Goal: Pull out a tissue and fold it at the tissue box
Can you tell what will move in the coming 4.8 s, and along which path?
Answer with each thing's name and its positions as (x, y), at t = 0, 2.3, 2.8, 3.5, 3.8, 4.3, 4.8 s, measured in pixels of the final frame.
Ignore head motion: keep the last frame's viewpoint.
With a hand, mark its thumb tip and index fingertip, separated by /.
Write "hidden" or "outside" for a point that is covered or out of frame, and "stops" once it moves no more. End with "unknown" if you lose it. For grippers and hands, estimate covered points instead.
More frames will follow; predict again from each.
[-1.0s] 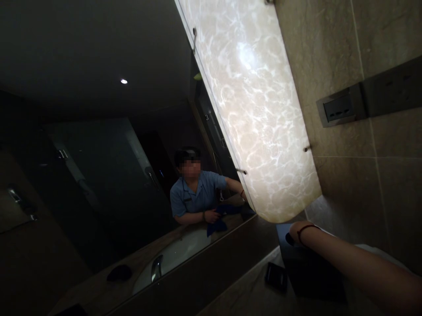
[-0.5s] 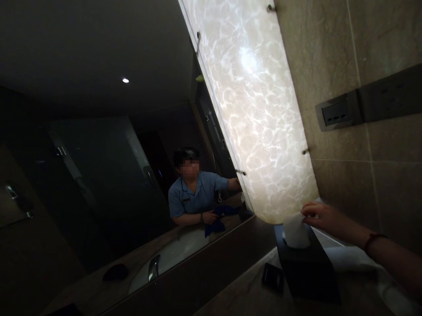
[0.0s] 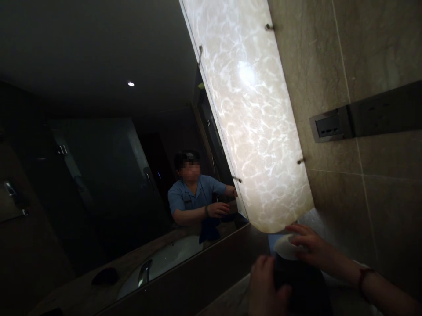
white paper tissue: (286, 247) hidden hidden (287, 250) (289, 255) (298, 255) (285, 255)

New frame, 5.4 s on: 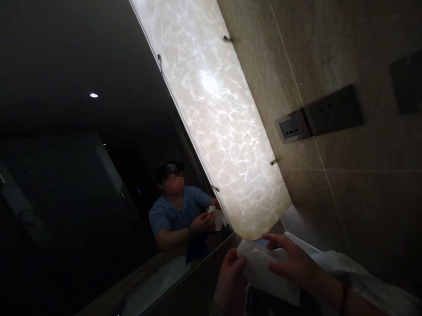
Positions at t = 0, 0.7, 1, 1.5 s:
white paper tissue: (267, 271) (272, 277) (281, 281) (283, 280)
left hand: (244, 259)/(242, 255) (253, 262)/(243, 243) (268, 275)/(270, 279) (268, 269)/(269, 275)
right hand: (269, 267)/(264, 237) (268, 268)/(267, 274) (278, 277)/(272, 250) (283, 276)/(276, 269)

